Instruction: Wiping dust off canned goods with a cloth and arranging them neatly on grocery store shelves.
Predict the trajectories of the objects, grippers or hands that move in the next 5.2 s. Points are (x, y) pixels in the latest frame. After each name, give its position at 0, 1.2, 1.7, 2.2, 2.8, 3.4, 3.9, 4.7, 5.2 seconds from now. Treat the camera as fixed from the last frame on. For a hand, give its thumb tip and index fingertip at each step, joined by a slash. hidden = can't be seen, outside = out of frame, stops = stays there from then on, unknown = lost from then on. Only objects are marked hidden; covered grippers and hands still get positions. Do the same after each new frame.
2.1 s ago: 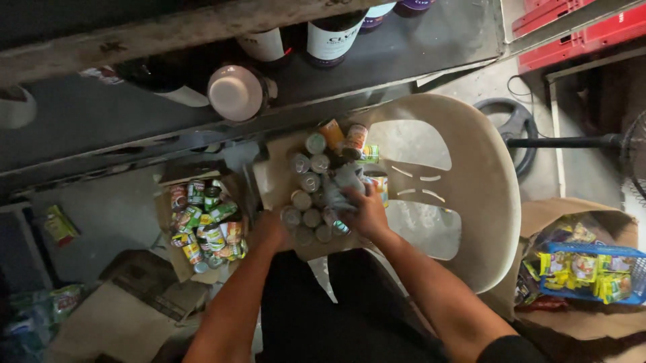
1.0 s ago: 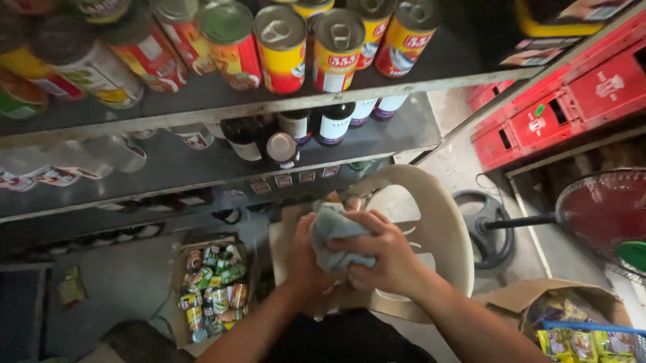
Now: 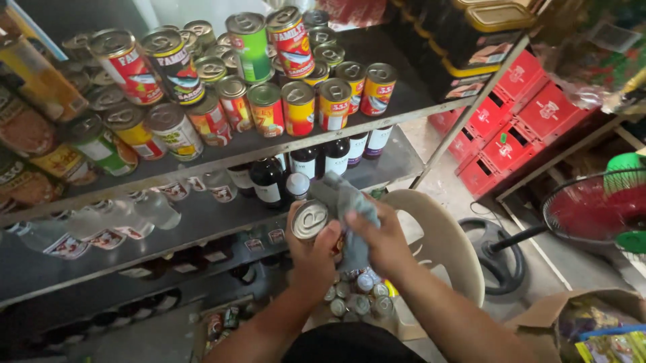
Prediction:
gray-blue cloth: (349, 212) (357, 212) hidden hidden hidden hidden hidden (378, 207) (393, 264)
dark red Young's Town sardine can: (313, 227) (342, 241) (332, 251) (319, 172) outside outside outside hidden hidden
left hand: (331, 226)/(318, 207) (317, 211)/(333, 217) (316, 231)/(339, 238) (341, 179)/(327, 124) outside outside outside (357, 152)/(359, 149) (356, 292)/(356, 291)
right hand: (350, 216)/(343, 208) (353, 226)/(349, 212) (360, 277)/(363, 257) unknown

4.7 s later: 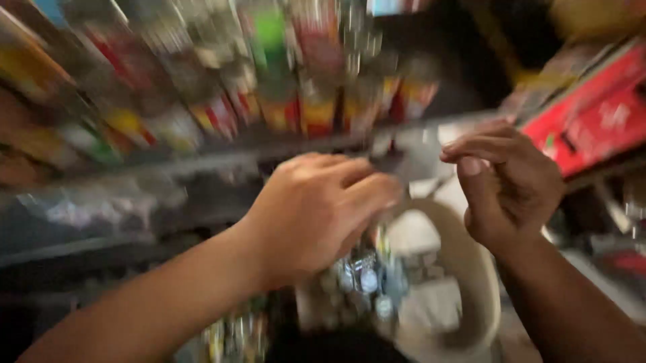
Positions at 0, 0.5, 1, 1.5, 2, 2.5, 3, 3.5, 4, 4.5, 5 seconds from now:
gray-blue cloth: (392, 277) (395, 272) (394, 277) (391, 278) (416, 282) (423, 280) (385, 261) (361, 285) (346, 288) (367, 257) (383, 249)
dark red Young's Town sardine can: hidden (366, 265) (366, 265) (366, 261) (366, 257) (366, 253) (356, 253) (339, 254) (305, 255) (312, 274) (334, 260)
left hand: (377, 190)/(381, 185) (350, 297)/(350, 295) (351, 289)/(349, 286) (379, 270)/(376, 262) (381, 259)/(376, 248) (370, 268)/(361, 248) (372, 257)/(376, 248) (362, 278)/(356, 241) (319, 257)/(323, 232) (341, 279)/(304, 232) (361, 271)/(356, 267)
right hand: (464, 154)/(452, 149) (371, 301)/(381, 270) (399, 277)/(404, 270) (418, 278)/(414, 271) (422, 275)/(417, 269) (425, 271)/(424, 268) (390, 282)/(386, 255) (368, 295)/(356, 265) (327, 299)/(342, 258) (387, 259)/(351, 238) (390, 246)/(375, 230)

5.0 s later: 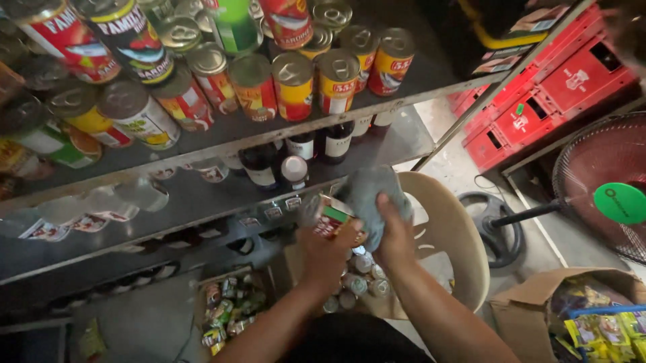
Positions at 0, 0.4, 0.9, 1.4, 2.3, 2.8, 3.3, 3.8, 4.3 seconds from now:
gray-blue cloth: (376, 202) (354, 188) (368, 239) stops
dark red Young's Town sardine can: (331, 220) (328, 239) (322, 252) outside outside outside outside outside hidden
left hand: (358, 227)/(353, 226) (343, 252)/(339, 241) (323, 242)/(324, 226) (440, 139)/outside outside outside outside outside (417, 43)/(429, 16)
right hand: (382, 197)/(366, 186) (351, 227)/(354, 212) (356, 264)/(354, 255) (440, 133)/(453, 57) outside outside outside outside (447, 14)/outside

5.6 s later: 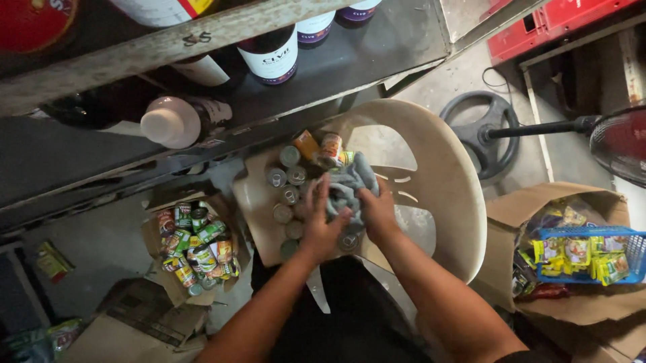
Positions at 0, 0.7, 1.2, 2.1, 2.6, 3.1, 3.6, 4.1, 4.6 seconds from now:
gray-blue cloth: (350, 192) (351, 205) (357, 219) outside outside outside outside (326, 283) (329, 233)
dark red Young's Town sardine can: (277, 177) (279, 183) (272, 188) (274, 297) (249, 323) (192, 313) (220, 311) (270, 313) (285, 290)
left hand: (348, 210)/(325, 177) (300, 176)/(297, 165) (296, 197)/(283, 180) (297, 320)/(274, 284) (272, 356)/(235, 311) outside/(184, 299) (178, 337)/(143, 281) (292, 357)/(251, 267) (306, 304)/(278, 265)
right hand: (358, 193)/(360, 177) (359, 196)/(358, 177) (363, 204)/(364, 191) outside/(287, 354) outside outside/(282, 337) (326, 291)/(284, 220) (346, 224)/(313, 205) (345, 202)/(334, 189)

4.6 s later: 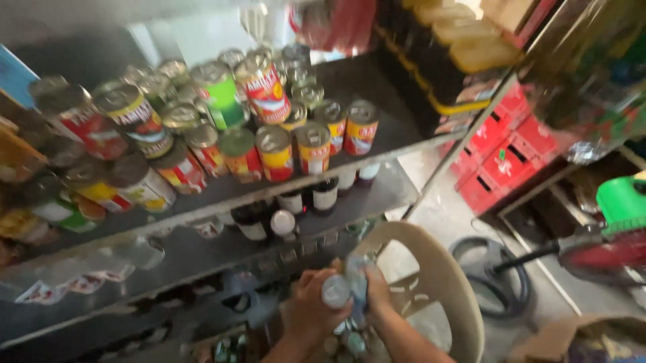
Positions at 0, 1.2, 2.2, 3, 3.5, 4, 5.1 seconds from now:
dark red Young's Town sardine can: (337, 294) outside outside outside outside outside outside
left hand: (349, 305)/(334, 272) outside outside outside outside outside outside
right hand: (365, 267)/(357, 263) outside outside outside outside outside outside

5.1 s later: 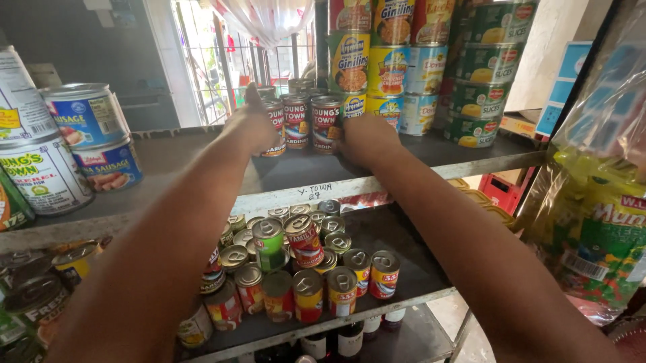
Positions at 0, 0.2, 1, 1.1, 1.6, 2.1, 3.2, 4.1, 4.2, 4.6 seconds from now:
left hand: (279, 140)/(243, 83) (279, 136)/(244, 79) (278, 140)/(253, 80) (279, 141)/(255, 81) (275, 136)/(257, 82) (319, 186)/(309, 169) outside outside outside outside
right hand: (334, 148)/(352, 139) (335, 144)/(351, 138) (335, 149)/(341, 128) (336, 149)/(344, 132) (330, 132)/(341, 130) (387, 155)/(388, 168) outside outside outside outside

